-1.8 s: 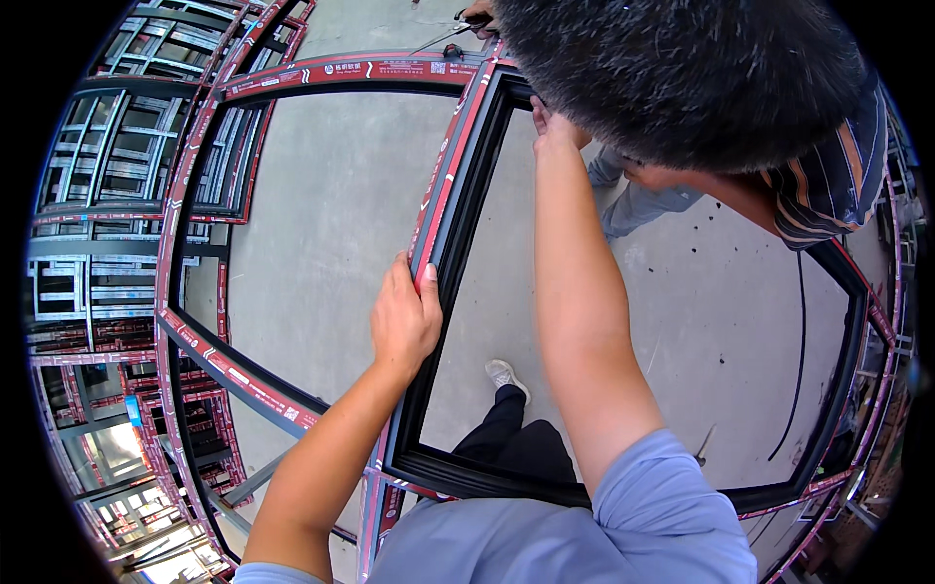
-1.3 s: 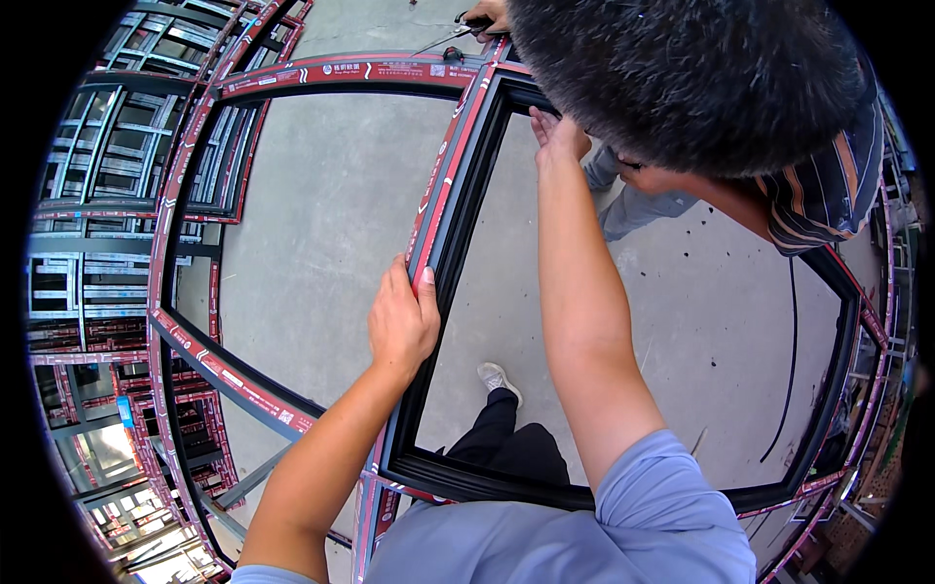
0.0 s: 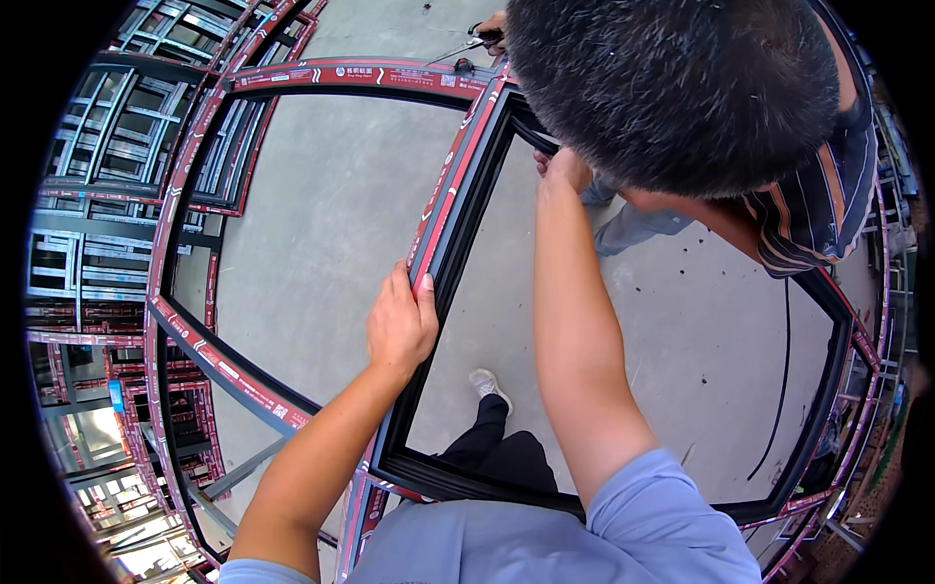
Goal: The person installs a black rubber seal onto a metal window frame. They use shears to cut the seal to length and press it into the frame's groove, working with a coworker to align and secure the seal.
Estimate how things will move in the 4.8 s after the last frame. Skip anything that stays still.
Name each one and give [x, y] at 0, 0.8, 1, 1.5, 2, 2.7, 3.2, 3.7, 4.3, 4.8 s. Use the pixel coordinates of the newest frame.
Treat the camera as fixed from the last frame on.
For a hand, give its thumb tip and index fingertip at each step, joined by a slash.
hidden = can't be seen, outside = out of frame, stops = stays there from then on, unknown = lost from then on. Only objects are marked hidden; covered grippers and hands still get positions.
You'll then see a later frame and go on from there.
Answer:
large black-handled shears: [469, 45] [469, 45] [469, 45] [469, 45] [470, 38] [513, 57] [567, 403] [519, 394] [573, 366] [580, 377]
black rubber seal strip: [538, 140] [573, 162] [573, 162] [573, 162] [573, 162] [573, 162] [573, 162] [573, 162] [573, 162] [584, 221]
left hand: [424, 279]/[403, 263] [424, 279]/[400, 261] [419, 281]/[397, 263] [419, 280]/[395, 263] [427, 282]/[403, 265] [426, 280]/[405, 265] [435, 286]/[410, 259] [493, 382]/[493, 390] [549, 323]/[550, 328] [560, 252]/[557, 228]
right hand: [563, 134]/[554, 139] [534, 123]/[532, 120] [513, 118]/[508, 118] [510, 122]/[502, 113] [486, 51]/[476, 28] [504, 79]/[507, 64] [563, 380]/[545, 392] [539, 380]/[513, 384] [547, 399]/[552, 387] [566, 382]/[560, 404]

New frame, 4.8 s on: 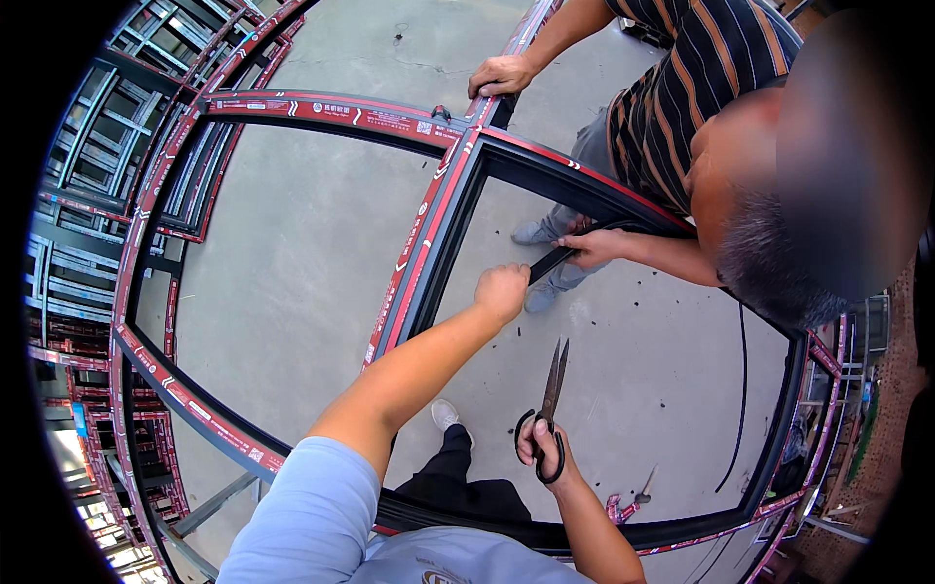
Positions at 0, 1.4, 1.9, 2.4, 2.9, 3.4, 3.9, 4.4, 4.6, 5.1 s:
large black-handled shears: [548, 415] [583, 429] [616, 372] [628, 366] [612, 395] [615, 371] [610, 366] [604, 368] [600, 366] [614, 386]
black rubber seal strip: [545, 266] [585, 301] [641, 321] [648, 333] [676, 302] [690, 302] [687, 304] stops
left hand: [522, 295]/[519, 272] [586, 327]/[588, 316] [590, 339]/[587, 321] [588, 353]/[599, 332] [622, 327]/[622, 307] [623, 316]/[619, 299] [618, 314]/[615, 299] [615, 318]/[612, 304] [615, 315]/[611, 303] [612, 328]/[614, 312]
right hand: [535, 421]/[530, 440] [576, 424]/[556, 439] [592, 355]/[584, 355] [601, 354]/[602, 355] [591, 384]/[599, 398] [584, 370]/[608, 388] [581, 365]/[598, 389] [571, 368]/[592, 389] [566, 366]/[585, 390] [617, 390]/[577, 399]

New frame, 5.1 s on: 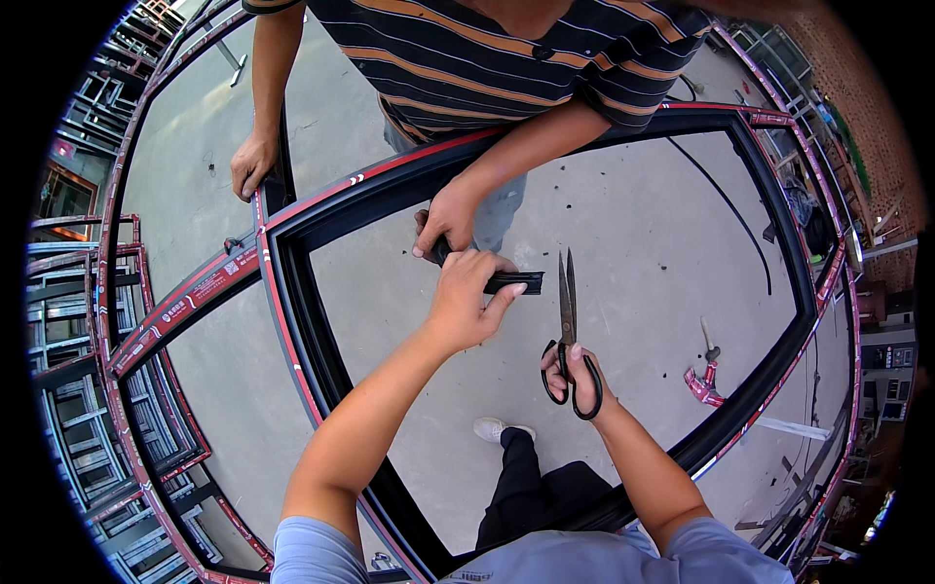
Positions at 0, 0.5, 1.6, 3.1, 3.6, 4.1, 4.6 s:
large black-handled shears: [568, 339] [552, 380] [543, 371] [583, 380] [569, 347] [581, 337] [535, 358]
black rubber seal strip: [500, 280] [481, 272] [468, 272] [483, 281] [480, 262] [462, 257] [460, 258]
left hand: [518, 290]/[508, 274] [496, 283]/[495, 267] [479, 279]/[485, 262] [498, 300]/[496, 276] [494, 268]/[486, 248] [467, 258]/[477, 243] [467, 272]/[480, 248]
right hand: [574, 341]/[548, 371] [596, 376]/[528, 437] [590, 369]/[519, 431] [617, 384]/[564, 429] [538, 366]/[557, 361] [597, 355]/[572, 390] [582, 350]/[514, 430]

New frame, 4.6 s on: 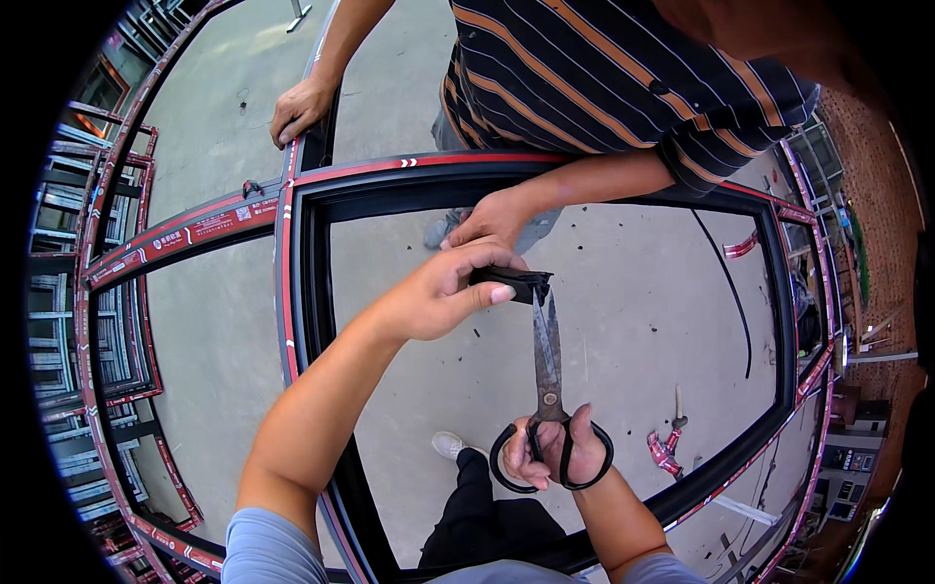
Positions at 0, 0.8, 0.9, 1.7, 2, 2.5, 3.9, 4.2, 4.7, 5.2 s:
large black-handled shears: [549, 397] [536, 387] [535, 388] [535, 399] [543, 397] [538, 393] [539, 418] [534, 416] [541, 413] [540, 411]
black rubber seal strip: [503, 279] [496, 284] [497, 285] [499, 291] [500, 295] [499, 294] [506, 305] stops
left hand: [509, 295]/[523, 274] [499, 299]/[518, 283] [499, 300]/[518, 285] [507, 310]/[522, 291] [506, 312]/[526, 296] [504, 316]/[523, 297] [512, 327]/[529, 310] stops
right hand: [599, 401]/[510, 463] [584, 389]/[494, 450] [584, 389]/[493, 451] [573, 410]/[514, 463] [591, 407]/[504, 459] [589, 390]/[509, 452] [579, 432]/[507, 466] [576, 421]/[510, 471] [584, 425]/[517, 464] [582, 411]/[517, 468]

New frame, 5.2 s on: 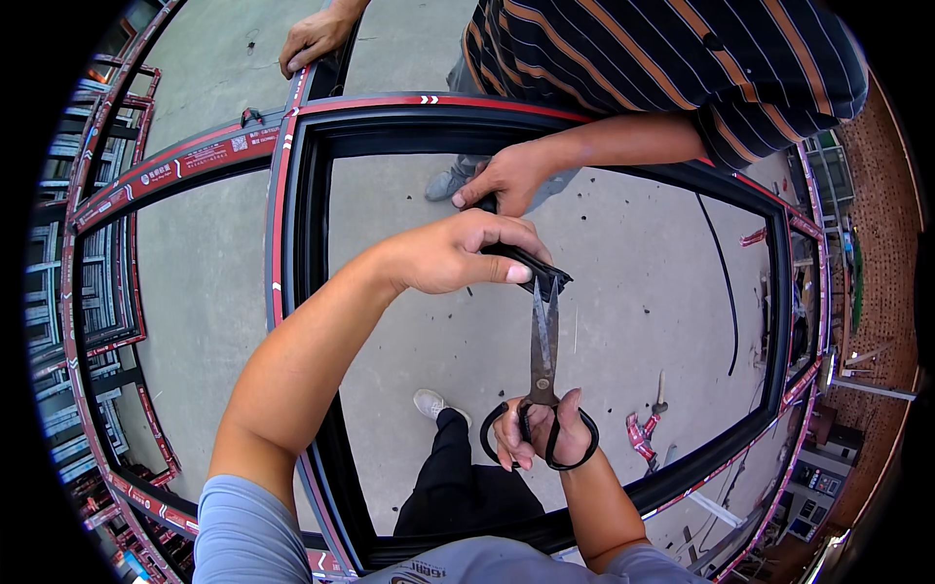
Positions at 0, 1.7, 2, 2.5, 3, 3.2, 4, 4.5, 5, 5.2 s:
large black-handled shears: [544, 383] [544, 386] [531, 379] [423, 204] [393, 190] [382, 187] [384, 191] [391, 189] [401, 198] [406, 184]
black rubber seal strip: [519, 261] [520, 270] [487, 245] [496, 189] [486, 247] [487, 244] [485, 245] [483, 241] [487, 206] [484, 240]
left hand: [527, 282]/[544, 271] [532, 297]/[550, 287] [487, 313]/[498, 310] [503, 303]/[495, 304] [485, 314]/[482, 314] [485, 313]/[481, 313] [483, 313]/[478, 312] stops
right hand: [589, 388]/[512, 441] [588, 398]/[515, 448] [563, 406]/[497, 432] [401, 207]/[437, 262] [364, 170]/[405, 235] [351, 168]/[405, 233] [363, 198]/[411, 228] [391, 201]/[419, 219] [392, 213]/[426, 244] [395, 200]/[433, 207]

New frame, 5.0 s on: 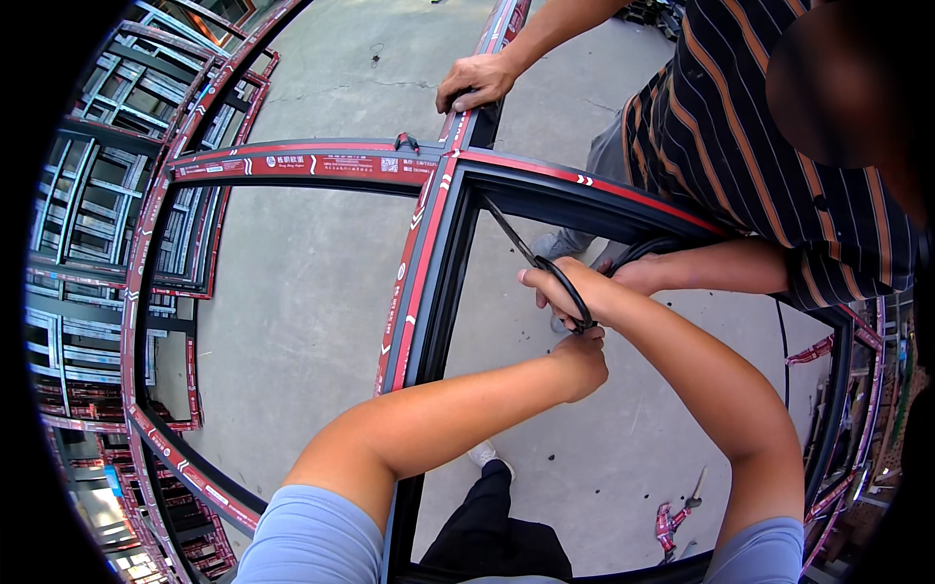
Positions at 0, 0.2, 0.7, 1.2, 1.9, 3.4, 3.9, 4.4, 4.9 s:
large black-handled shears: [536, 263] [543, 252] [550, 257] [537, 240] [531, 246] [525, 248] [600, 315] [666, 401] [634, 390]
black rubber seal strip: [602, 285] [593, 316] [594, 317] [593, 316] [595, 316] [593, 319] [594, 308] [524, 269] [524, 269]
left hand: [568, 382]/[574, 376] [572, 381]/[569, 380] [571, 380]/[568, 379] [571, 381]/[569, 381] [572, 382]/[574, 380] [573, 382]/[573, 380] [593, 377]/[603, 371] [610, 394]/[614, 382] [648, 363]/[629, 377]
right hand: [525, 275]/[548, 312] [533, 265]/[561, 279] [536, 270]/[584, 275] [508, 228]/[556, 288] [495, 231]/[551, 284] [491, 235]/[545, 288] [586, 327]/[611, 367] [645, 407]/[653, 428] [609, 415]/[627, 416]

